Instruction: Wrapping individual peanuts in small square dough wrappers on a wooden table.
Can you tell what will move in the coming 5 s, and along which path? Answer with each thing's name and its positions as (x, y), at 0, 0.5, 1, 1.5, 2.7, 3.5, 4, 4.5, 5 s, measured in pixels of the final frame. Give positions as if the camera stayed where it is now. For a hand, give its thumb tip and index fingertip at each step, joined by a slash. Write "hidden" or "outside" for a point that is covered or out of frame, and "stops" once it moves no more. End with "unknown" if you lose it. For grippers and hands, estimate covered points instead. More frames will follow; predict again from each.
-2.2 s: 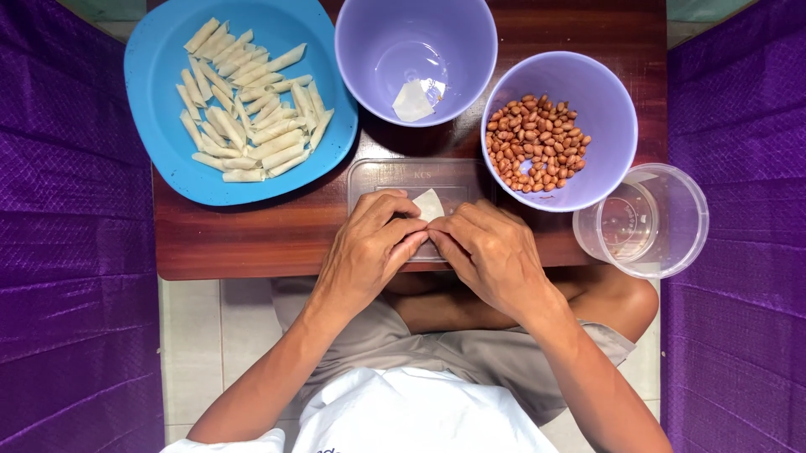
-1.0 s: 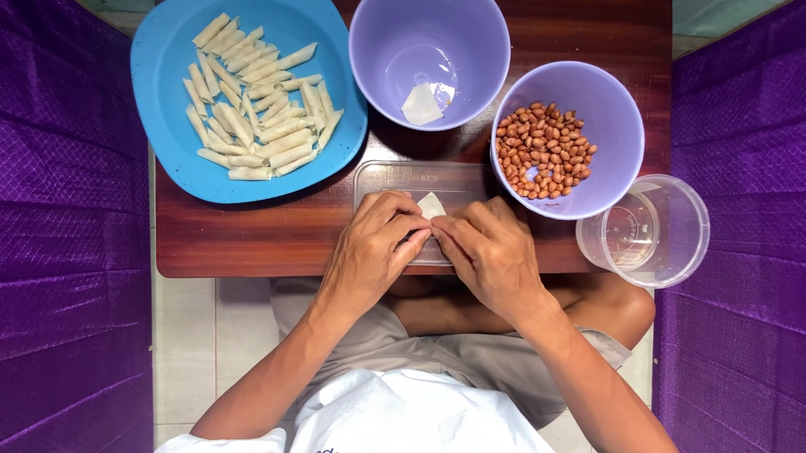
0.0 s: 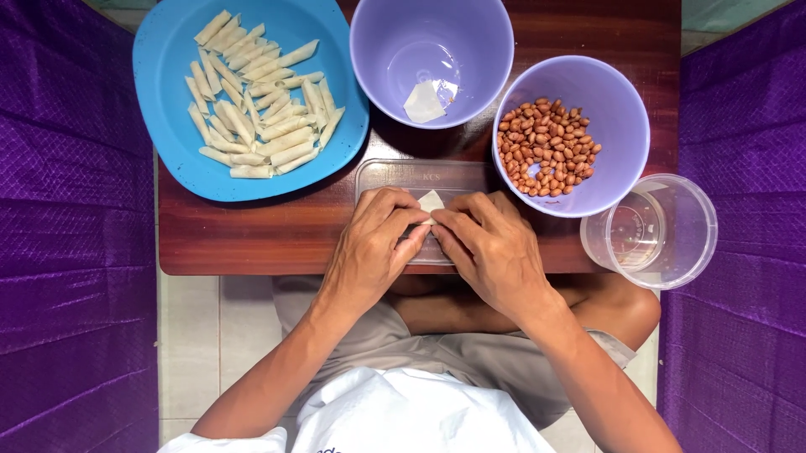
white dough wrapper with peanut filling: (431, 206) (435, 226) (460, 290) (410, 207) (424, 204) (425, 206) (462, 254) (454, 245) (452, 243)
left hand: (427, 226)/(427, 219) (445, 252)/(442, 224) (468, 297)/(467, 285) (391, 210)/(384, 180) (418, 219)/(416, 219) (412, 205)/(417, 197) (447, 263)/(455, 239) (450, 254)/(445, 241) (457, 263)/(446, 257)
right hand: (438, 223)/(436, 215) (449, 235)/(447, 224) (478, 289)/(476, 275) (427, 229)/(425, 217) (425, 221)/(425, 217) (425, 213)/(431, 212) (463, 248)/(446, 268) (472, 247)/(444, 248) (455, 259)/(454, 248)

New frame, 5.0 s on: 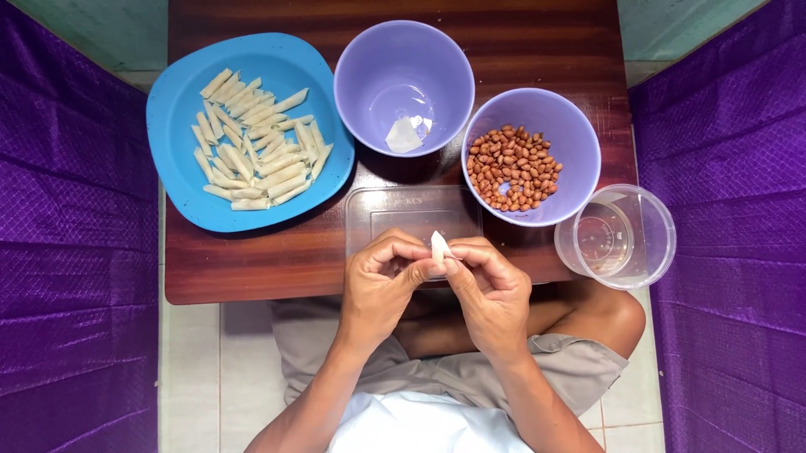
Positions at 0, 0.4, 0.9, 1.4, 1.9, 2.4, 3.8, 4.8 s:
white dough wrapper with peanut filling: (440, 249) (433, 249) (433, 260) (449, 254) (530, 265) (558, 265) (553, 264) (545, 274)
left hand: (445, 266)/(436, 262) (444, 264)/(438, 247) (449, 275)/(442, 253) (458, 264)/(458, 264) (526, 273)/(529, 276) (556, 273)/(557, 276) (551, 271)/(555, 279) (553, 288)/(551, 280)
right hand: (443, 263)/(442, 253) (440, 266)/(435, 258) (442, 272)/(431, 264) (462, 266)/(459, 261) (648, 268)/(611, 257) (638, 263)/(600, 254) (618, 323)/(568, 269) (568, 282)/(562, 281)

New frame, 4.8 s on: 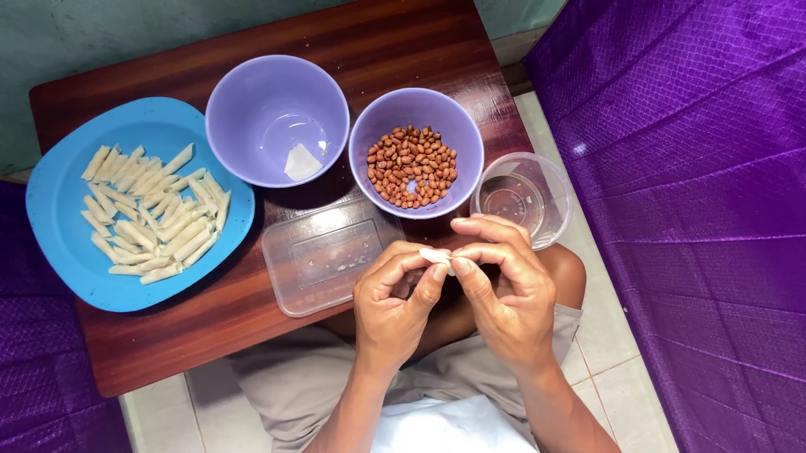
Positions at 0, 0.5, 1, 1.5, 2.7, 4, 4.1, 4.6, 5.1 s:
white dough wrapper with peanut filling: (437, 257) (432, 260) (431, 261) (436, 315) (456, 311) (318, 238) (274, 229) (304, 254) (324, 275)
left hand: (450, 268)/(450, 260) (443, 271)/(439, 263) (446, 274)/(440, 266) (444, 329)/(421, 303) (445, 317)/(444, 305) (309, 272)/(293, 233) (274, 274)/(240, 216) (305, 276)/(297, 246) (328, 277)/(326, 268)
right hand: (453, 259)/(453, 258) (445, 281)/(445, 268) (444, 286)/(445, 268) (446, 332)/(440, 315) (451, 316)/(450, 303) (322, 239)/(321, 243) (280, 237)/(282, 239) (313, 261)/(314, 273) (332, 277)/(339, 289)

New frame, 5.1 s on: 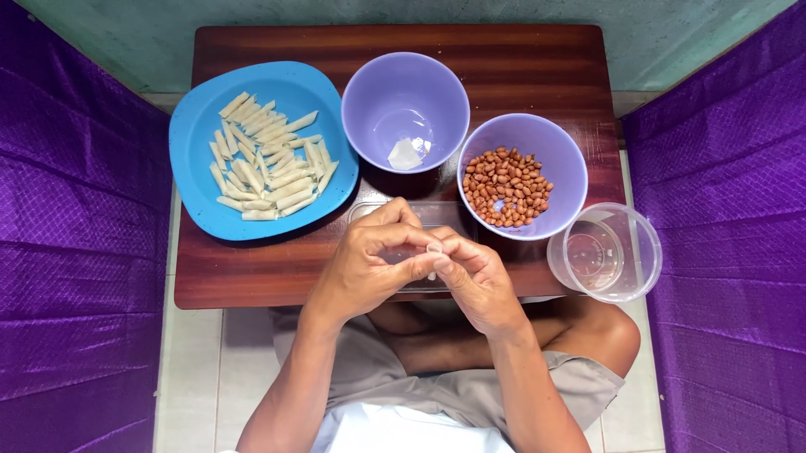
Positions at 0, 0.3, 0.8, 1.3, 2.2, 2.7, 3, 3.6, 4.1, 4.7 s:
white dough wrapper with peanut filling: (433, 257) (417, 235) (407, 232) (409, 246) (411, 254) (418, 252) (422, 252) (424, 250) (419, 257) (401, 265)
left hand: (443, 259)/(442, 251) (313, 173)/(298, 129) (406, 252)/(399, 228) (410, 252)/(414, 243) (421, 261)/(414, 253) (433, 261)/(427, 254) (432, 257)/(427, 252) (429, 262)/(425, 251) (424, 271)/(412, 262) (414, 280)/(408, 261)
right hand: (437, 261)/(436, 274) (420, 238)/(413, 248) (410, 235)/(398, 243) (422, 247)/(416, 249) (429, 262)/(435, 250) (464, 254)/(454, 264) (510, 261)/(475, 300) (468, 260)/(456, 233) (433, 276)/(446, 245) (403, 282)/(414, 237)

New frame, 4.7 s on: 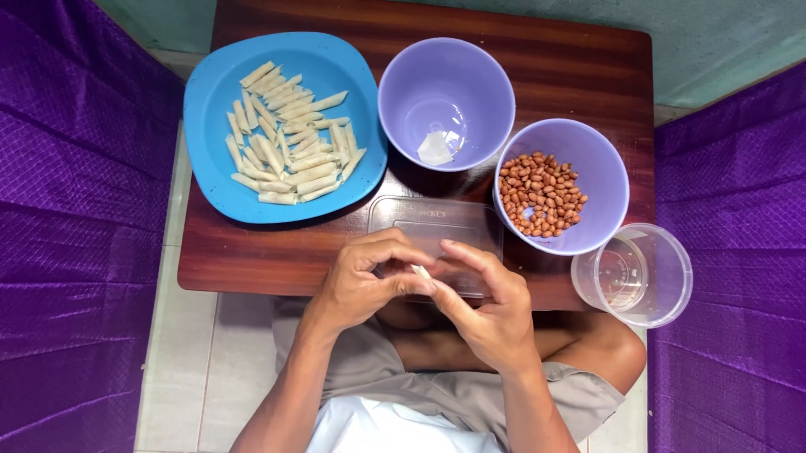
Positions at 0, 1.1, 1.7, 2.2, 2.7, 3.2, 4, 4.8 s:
white dough wrapper with peanut filling: (422, 273) (421, 255) (395, 239) (393, 240) (387, 235) (303, 215) (315, 187) (315, 187)
blue plastic plate of dough rolls: (285, 127) (285, 127) (277, 136) (269, 153) (258, 161) (256, 190) (256, 186) (243, 163)
left hand: (435, 291)/(429, 269) (409, 280)/(410, 284) (337, 230)/(335, 213) (267, 254)/(275, 245) (290, 254)/(294, 236) (293, 285)/(284, 262) (294, 279)/(290, 262) (303, 251)/(309, 248)
right hand: (422, 290)/(439, 244) (417, 270)/(437, 219) (387, 256)/(404, 214) (384, 261)/(401, 216) (378, 254)/(395, 211) (290, 229)/(279, 188) (287, 228)/(281, 198) (366, 250)/(352, 241)

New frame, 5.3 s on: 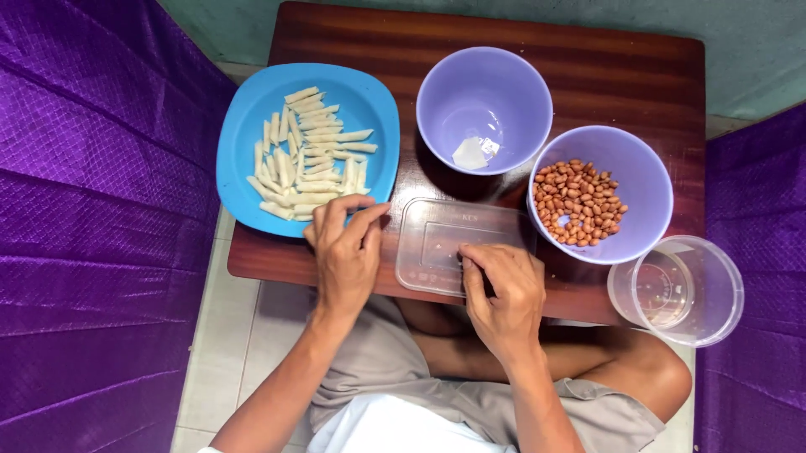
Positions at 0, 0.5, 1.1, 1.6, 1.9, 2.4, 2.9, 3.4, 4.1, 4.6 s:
clear rectangular plastic lid: (466, 249) (466, 249) (479, 257) (480, 266) (479, 283) (486, 296) (466, 309) (471, 307) (457, 311) (462, 312)
left hand: (377, 217)/(391, 208) (424, 256)/(439, 248) (511, 291)/(527, 247) (528, 302)/(534, 261) (513, 288)/(506, 237) (467, 277)/(475, 251) (456, 284)/(476, 263) (454, 280)/(474, 263) (464, 267)/(483, 230) (468, 271)/(488, 230)
right hand: (468, 256)/(459, 251) (479, 254)/(469, 249) (547, 298)/(540, 288) (555, 307)/(578, 289) (543, 329)/(567, 298) (569, 322)/(600, 288) (501, 276)/(537, 238) (499, 273)/(549, 235) (513, 282)/(539, 235) (516, 281)/(544, 231)

